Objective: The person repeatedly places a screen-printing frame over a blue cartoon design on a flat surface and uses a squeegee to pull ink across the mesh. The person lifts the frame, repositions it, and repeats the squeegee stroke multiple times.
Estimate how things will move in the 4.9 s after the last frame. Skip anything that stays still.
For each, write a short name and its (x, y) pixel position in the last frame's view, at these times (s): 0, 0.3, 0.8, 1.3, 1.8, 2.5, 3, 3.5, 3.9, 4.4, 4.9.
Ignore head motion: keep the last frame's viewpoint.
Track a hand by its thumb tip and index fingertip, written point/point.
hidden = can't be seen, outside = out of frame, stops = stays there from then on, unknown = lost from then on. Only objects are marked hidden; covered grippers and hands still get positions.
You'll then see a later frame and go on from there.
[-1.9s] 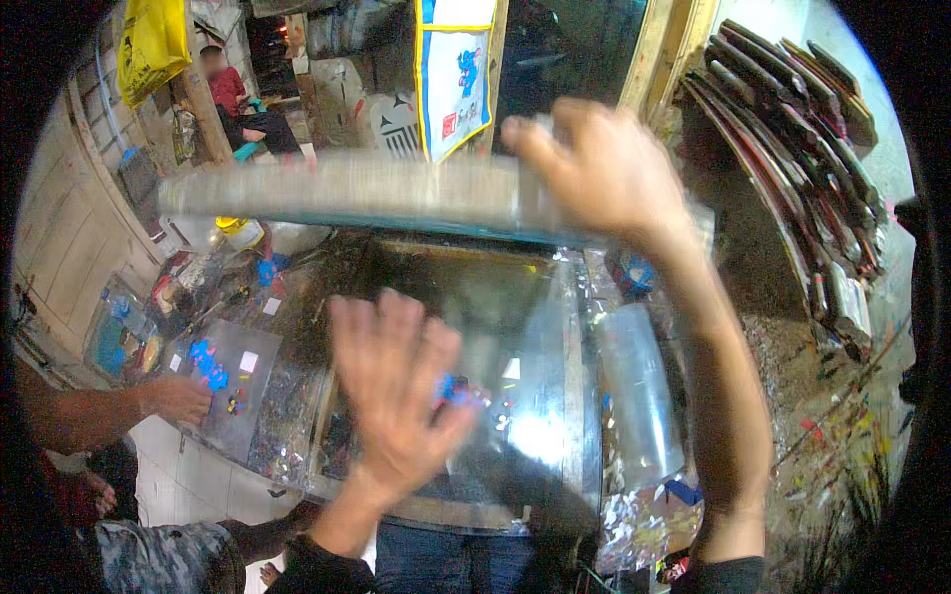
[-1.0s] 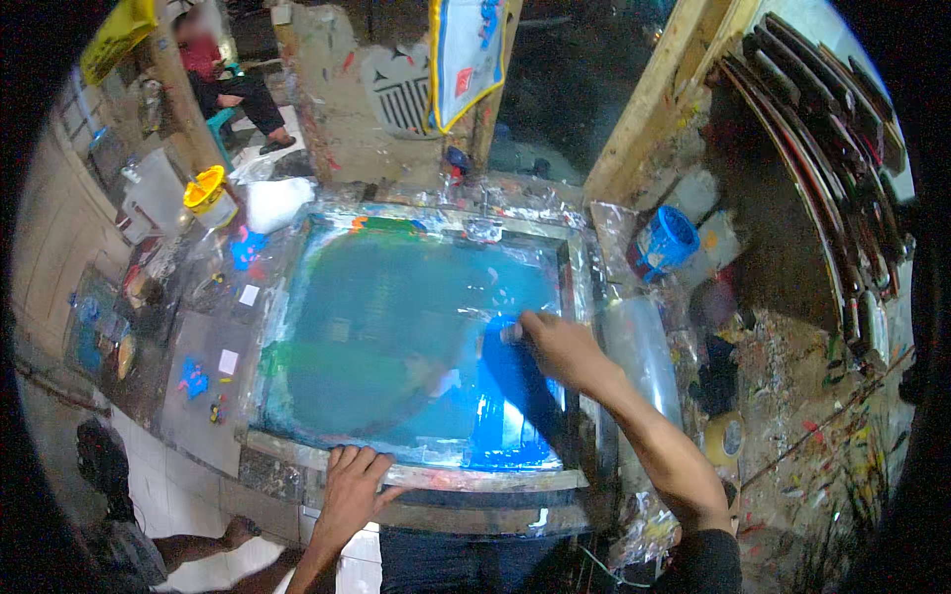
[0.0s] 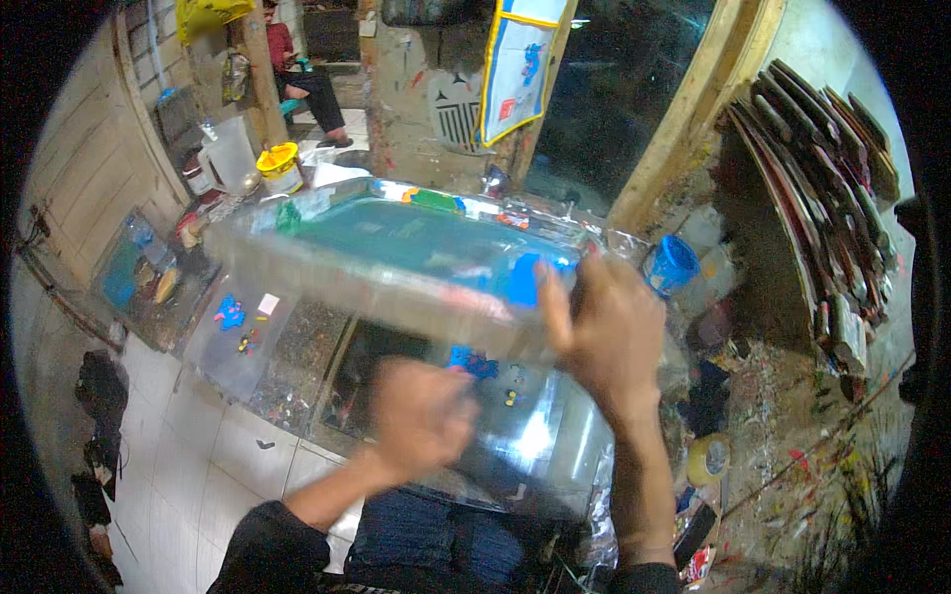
screen-printing frame with teal mesh: (431, 255) (457, 160) (474, 118) (488, 118) (478, 124) (515, 139) (514, 142) (508, 142) (482, 166) (439, 317) (437, 324)
small ink-covered squeegee: hidden hidden hidden hidden hidden hidden hidden hidden hidden (520, 414) (519, 380)
clear plastic sheet with blue elephant print: (502, 379) (500, 372) (418, 330) (232, 292) (232, 292) (232, 292) (232, 292) (232, 292) (232, 292) hidden hidden
clear plastic sheet with blue elephant print: (245, 321) (245, 321) (245, 321) (257, 320) (387, 371) (492, 372) (488, 377) (488, 376) (501, 360) hidden hidden
left hand: (481, 414)/(473, 373) (501, 403)/(493, 366) (376, 346)/(380, 350) (281, 363)/(269, 353) (425, 433)/(439, 405) (456, 437)/(460, 391) (432, 451)/(439, 403) (440, 458)/(448, 406) (508, 360)/(504, 294) (409, 444)/(400, 414) (398, 453)/(398, 421)
right hand: (541, 276)/(582, 293) (592, 93)/(607, 92) (630, 35)/(637, 47) (640, 48)/(660, 58) (628, 59)/(605, 45) (595, 30)/(613, 45) (596, 19)/(597, 22) (597, 9)/(604, 19) (588, 117)/(611, 120) (521, 413)/(518, 401) (531, 394)/(518, 385)

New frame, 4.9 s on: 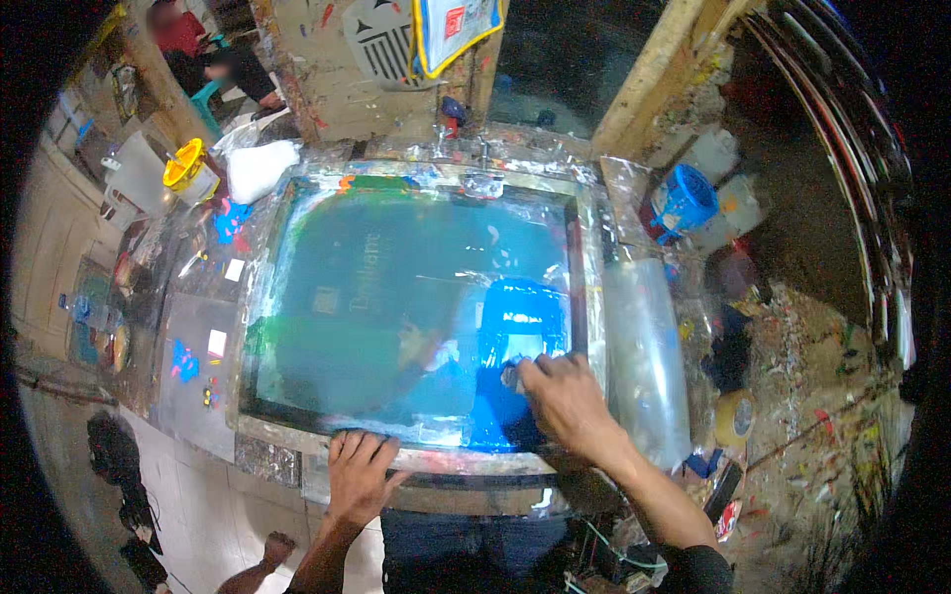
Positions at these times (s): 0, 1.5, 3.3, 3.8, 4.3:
screen-printing frame with teal mesh: (413, 315) (408, 45) (490, 61) (472, 65) (457, 70)
clear plastic sheet with blue elephant print: hidden (293, 351) (179, 355) stops
clear plastic sheet with blue elephant print: (198, 365) (198, 365) (489, 367) stops
left hand: (405, 476)/(395, 445) (267, 402)/(279, 388) (458, 453)/(454, 404) (444, 460)/(440, 404) (448, 460)/(444, 402)
right hand: (543, 389)/(526, 382) outside outside unknown

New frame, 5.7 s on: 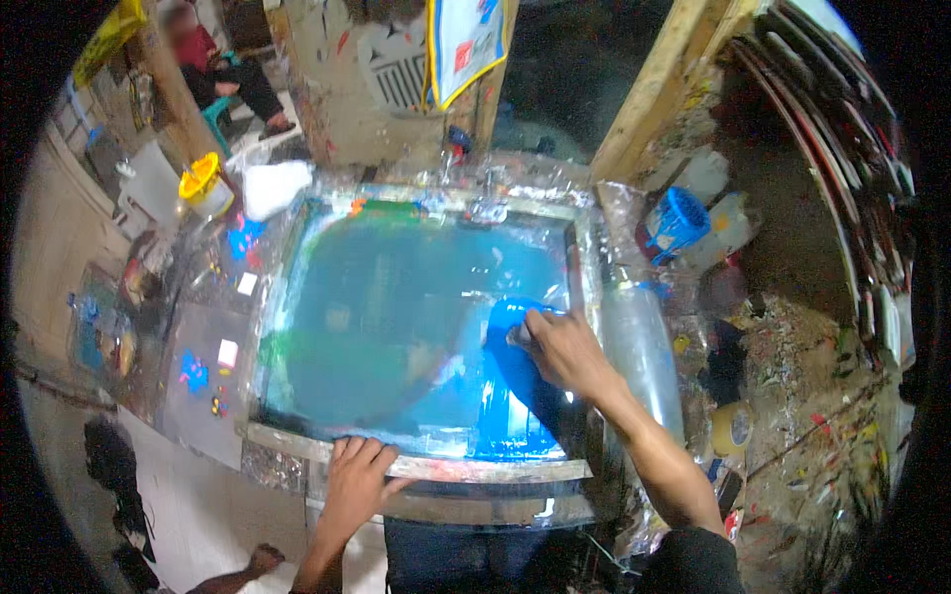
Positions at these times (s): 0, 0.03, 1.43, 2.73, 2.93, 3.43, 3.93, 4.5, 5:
screen-printing frame with teal mesh: (423, 330) (423, 330) (461, 99) (400, 92) (401, 83) (428, 72) (441, 54) (449, 57) (451, 94)
clear plastic sheet with blue elephant print: hidden hidden (495, 382) (92, 420) (113, 407) (150, 383) (181, 370) stops
clear plastic sheet with blue elephant print: (208, 376) (208, 376) (208, 376) (208, 376) (208, 376) (208, 376) (219, 375) (396, 410) (460, 406)
left hand: (410, 482)/(393, 455) (409, 484)/(394, 457) (441, 384)/(442, 363) unknown
right hand: (533, 341)/(531, 326) (536, 356)/(531, 341) outside outside outside outside outside outside outside

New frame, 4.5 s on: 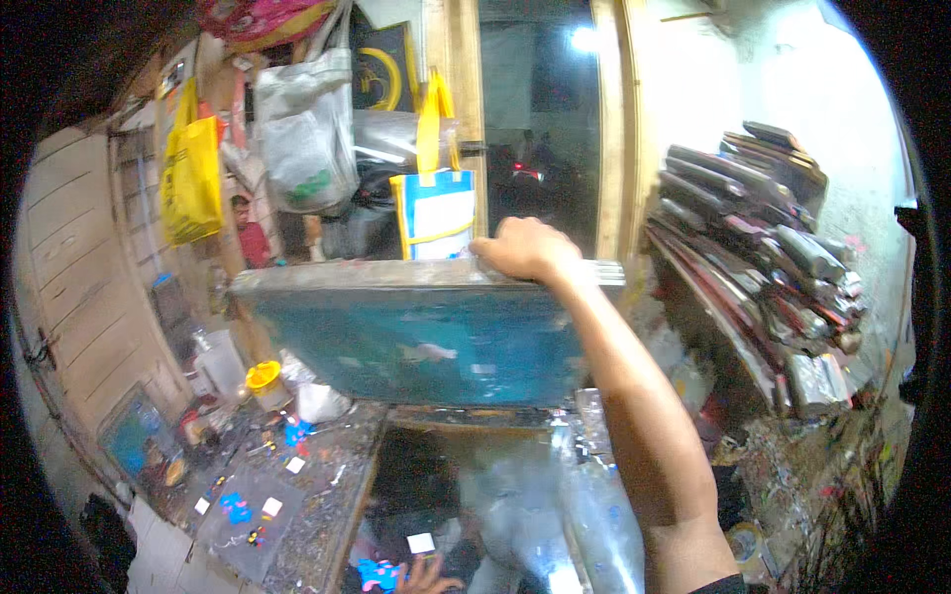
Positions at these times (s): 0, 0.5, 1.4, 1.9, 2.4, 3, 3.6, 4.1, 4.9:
screen-printing frame with teal mesh: (423, 334) (428, 357) hidden hidden hidden (413, 408) (427, 515) (427, 516) (387, 441)
clear plastic sheet with blue elephant print: (404, 569) (451, 563) (482, 546) (485, 548) (487, 550) (470, 553) hidden hidden (484, 549)
left hand: outside/(445, 577) outside outside/(446, 570) unknown

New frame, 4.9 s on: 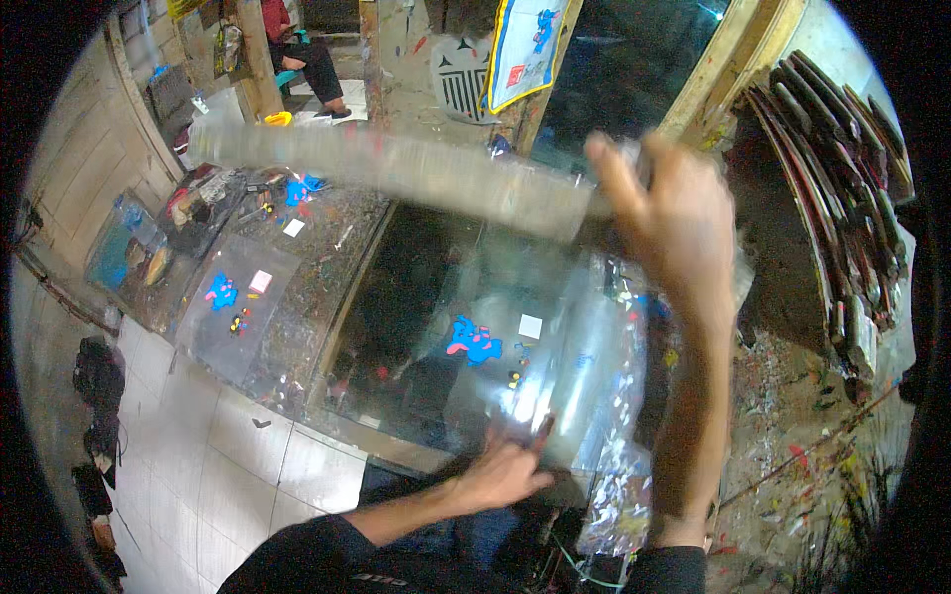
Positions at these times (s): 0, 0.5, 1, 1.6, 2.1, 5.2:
screen-printing frame with teal mesh: (446, 178) (498, 102) (499, 82) (488, 87) (494, 90) hidden
clear plastic sheet with blue elephant print: (501, 349) (500, 355) (220, 284) (205, 283) (205, 283) hidden
clear plastic sheet with blue elephant print: (238, 298) (238, 298) (238, 298) (240, 290) (309, 335) (494, 350)
left hand: (543, 475)/(542, 427) (454, 351)/(454, 330) (266, 345)/(246, 330) (268, 303)/(263, 312) (302, 311)/(292, 311) (461, 435)/(465, 380)
right hand: (600, 161)/(644, 187) (646, 20)/(628, 6) (665, 20)/(686, 44) (658, 33)/(654, 30) (615, 13)/(607, 6) unknown

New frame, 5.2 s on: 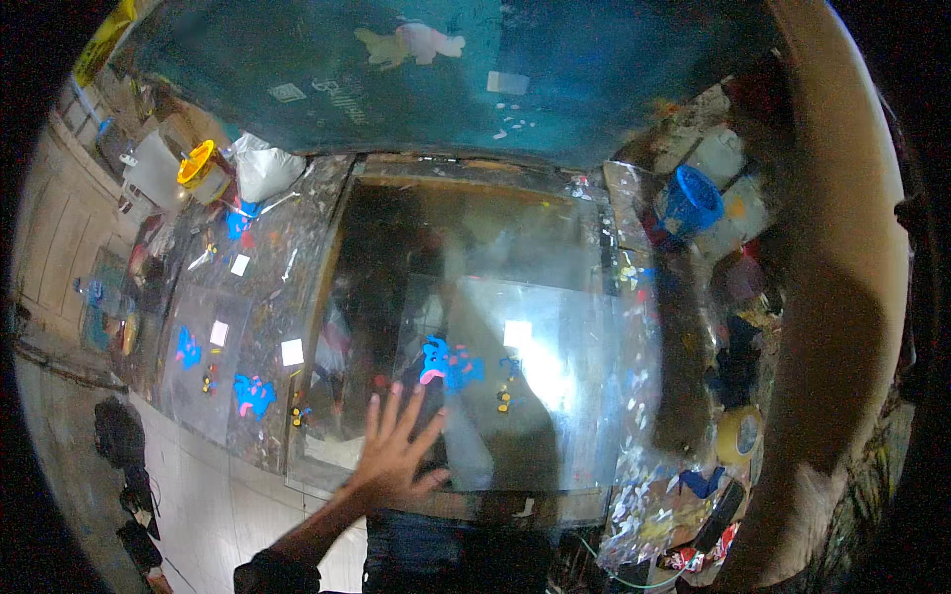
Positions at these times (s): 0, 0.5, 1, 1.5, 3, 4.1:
screen-printing frame with teal mesh: hidden (372, 291) (399, 307) (413, 311) (384, 56) hidden
clear plastic sheet with blue elephant print: (478, 365) (458, 443) hidden hidden (418, 362) (199, 358)
left hand: (455, 467)/(449, 407) (309, 362)/(283, 298) (396, 463)/(378, 439) (389, 473)/(378, 443) (397, 377)/(394, 370) (354, 442)/(343, 383)

